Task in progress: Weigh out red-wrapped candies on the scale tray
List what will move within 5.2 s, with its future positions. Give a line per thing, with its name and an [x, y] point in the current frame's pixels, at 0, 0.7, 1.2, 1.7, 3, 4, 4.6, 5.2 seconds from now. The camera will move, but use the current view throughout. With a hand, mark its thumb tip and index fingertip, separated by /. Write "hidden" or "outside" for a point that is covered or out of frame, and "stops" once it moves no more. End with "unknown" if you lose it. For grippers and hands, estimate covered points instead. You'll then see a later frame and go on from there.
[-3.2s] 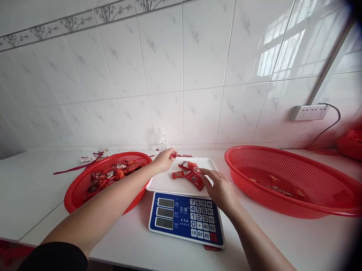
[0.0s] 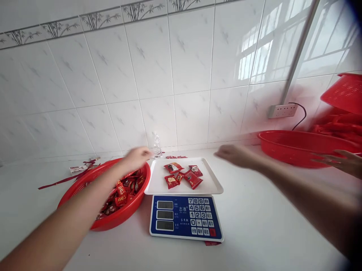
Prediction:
large red candy packet: [192, 179] [195, 177] [196, 176] [184, 175] [182, 175] [180, 176] hidden hidden
red and gold wrapped candy: [171, 181] [171, 181] [171, 181] [171, 181] [171, 181] [171, 181] [171, 181] [165, 175]
small dark red wrapped candy: [195, 170] hidden hidden hidden [186, 171] hidden hidden hidden
left hand: [152, 153]/[146, 155] [175, 169]/[179, 167] [173, 171]/[174, 165] [155, 193]/[158, 186] [155, 190]/[159, 187] stops
right hand: [216, 146]/[227, 154] [184, 185]/[176, 177] [194, 168]/[192, 168] [191, 178]/[179, 174] [190, 176]/[184, 172] [184, 178]/[180, 171] unknown

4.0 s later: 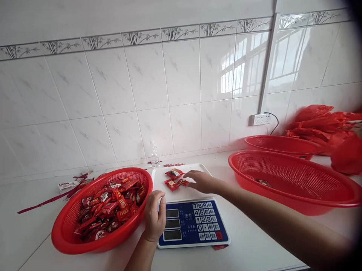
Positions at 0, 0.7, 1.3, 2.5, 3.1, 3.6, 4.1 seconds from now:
left hand: [162, 199]/[166, 195] [162, 199]/[166, 196] [161, 198]/[166, 196] [162, 197]/[167, 198] [166, 199]/[170, 199] [142, 200]/[147, 200] unknown

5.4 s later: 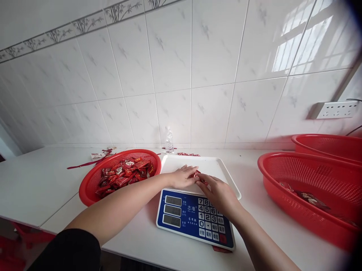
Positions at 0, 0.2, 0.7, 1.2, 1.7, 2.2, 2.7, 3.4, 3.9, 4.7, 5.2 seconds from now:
orange-red candy with gold lettering: hidden hidden hidden hidden hidden [143, 172] [204, 185] stops
orange-red square wrapped candy: hidden hidden hidden hidden hidden [146, 158] [184, 159] hidden hidden [195, 169] [195, 169]
left hand: [199, 179]/[197, 168] [170, 161]/[170, 163] [151, 182]/[145, 193] [140, 197]/[139, 195] [136, 197]/[137, 196] [156, 163]/[156, 162] [185, 164]/[187, 158] [200, 184]/[194, 169] [212, 186]/[205, 174] [176, 164]/[176, 161] [197, 182]/[196, 179]
right hand: [199, 181]/[195, 177] [199, 181]/[195, 177] [199, 181]/[196, 178] [199, 181]/[196, 178] [199, 181]/[196, 179] [200, 181]/[195, 178] [201, 179]/[197, 176] [203, 180]/[198, 177] [213, 179]/[205, 167] [208, 178]/[202, 170] [206, 178]/[200, 172]

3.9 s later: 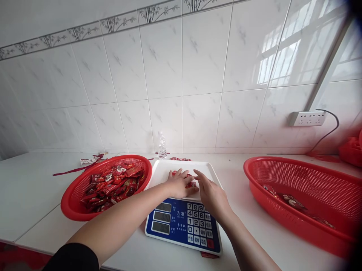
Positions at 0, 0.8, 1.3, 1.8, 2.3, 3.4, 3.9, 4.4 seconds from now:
left hand: [200, 190]/[195, 179] [167, 169]/[167, 165] [186, 187]/[186, 183] [182, 181]/[175, 178] [142, 175]/[133, 178] [181, 192]/[178, 177] [136, 180]/[135, 168] [125, 180]/[125, 176]
right hand: [201, 183]/[194, 171] [197, 182]/[192, 175] [194, 183]/[190, 177] [195, 183]/[190, 176] [194, 183]/[190, 175] [194, 183]/[190, 177] stops

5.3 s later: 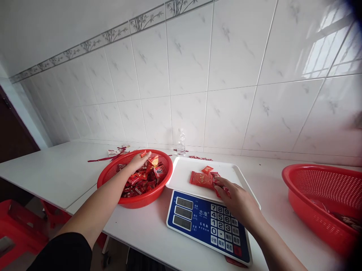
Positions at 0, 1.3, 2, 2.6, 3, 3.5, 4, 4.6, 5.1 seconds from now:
dark red candy with white label: hidden [149, 150] hidden hidden hidden hidden [199, 178] [191, 175] [201, 184]
left hand: [150, 153]/[150, 159] [154, 152]/[152, 155] [225, 193]/[214, 170] [203, 173]/[204, 162] [210, 174]/[215, 169] [205, 168]/[208, 172] [202, 181]/[203, 168] [192, 176]/[194, 171] [194, 184]/[202, 182]
right hand: [218, 185]/[214, 178] [221, 183]/[215, 178] [224, 184]/[220, 179] [221, 191]/[213, 177] [227, 189]/[215, 175] [221, 187]/[213, 182] [221, 187]/[214, 182] [218, 185]/[214, 187] [216, 186]/[212, 177]

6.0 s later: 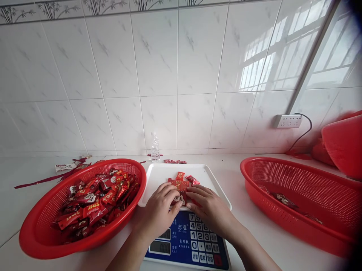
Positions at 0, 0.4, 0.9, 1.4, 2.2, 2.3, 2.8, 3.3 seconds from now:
crimson and white wrapped candy: [193, 181] [193, 181] [193, 181] [193, 181] [190, 180] [190, 180] [195, 195] [195, 195]
orange-red candy with gold lettering: hidden hidden [194, 202] [190, 202] [183, 203] [182, 203] [179, 203] [176, 204]
left hand: [179, 200]/[183, 198] [186, 206]/[183, 203] [185, 203]/[182, 203] [193, 214]/[194, 202] [185, 204]/[186, 203] [185, 204]/[185, 204] [186, 206]/[187, 202] [183, 202]/[182, 200]
right hand: [187, 203]/[183, 195] [193, 193]/[189, 192] [195, 190]/[195, 198] [193, 193]/[189, 189] [190, 186]/[186, 184] [192, 187]/[187, 186] [178, 176]/[175, 178] [195, 181]/[195, 190]

